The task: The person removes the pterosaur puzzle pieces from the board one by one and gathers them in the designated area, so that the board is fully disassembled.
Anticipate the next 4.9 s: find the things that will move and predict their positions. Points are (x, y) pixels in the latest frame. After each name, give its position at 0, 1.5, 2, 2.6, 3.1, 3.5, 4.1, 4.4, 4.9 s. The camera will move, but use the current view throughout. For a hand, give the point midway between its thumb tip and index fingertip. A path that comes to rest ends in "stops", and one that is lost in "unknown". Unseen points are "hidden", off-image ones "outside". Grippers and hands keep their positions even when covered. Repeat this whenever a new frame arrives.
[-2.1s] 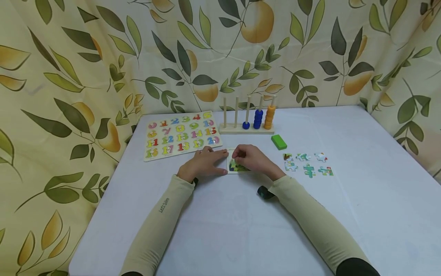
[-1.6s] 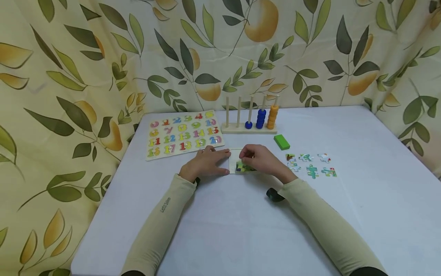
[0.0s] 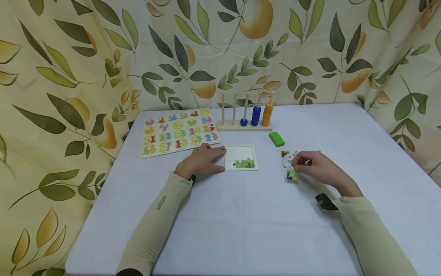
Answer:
right hand: (299, 167) (298, 161) (280, 157) (254, 156) (253, 161) (253, 163) (253, 163) (253, 162) (250, 160)

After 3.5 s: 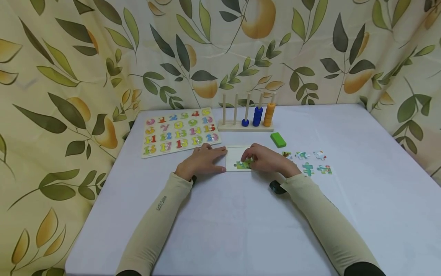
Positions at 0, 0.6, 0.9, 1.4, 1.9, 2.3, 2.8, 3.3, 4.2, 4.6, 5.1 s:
light green edge puzzle piece: (240, 165) (241, 164) (241, 164) (240, 164) (241, 164) (251, 163) (277, 166) (300, 172) (312, 182) stops
right hand: (254, 163) (255, 163) (255, 163) (252, 160) (254, 159) (264, 157) (289, 162) (311, 168) (324, 178) (326, 168) (310, 162)

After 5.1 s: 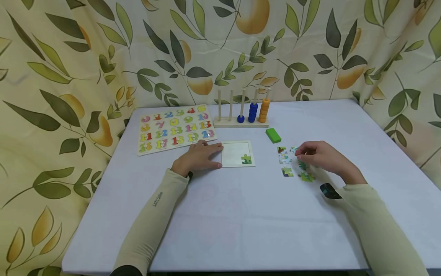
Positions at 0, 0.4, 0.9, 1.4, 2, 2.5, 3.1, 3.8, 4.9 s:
green leafy corner puzzle piece: (247, 159) (247, 159) (247, 159) (247, 159) (246, 160) (246, 159) (247, 159) (259, 160) (301, 167)
right hand: (304, 157) (286, 155) (266, 154) (255, 154) (255, 158) (255, 157) (255, 152) (267, 153) (308, 160)

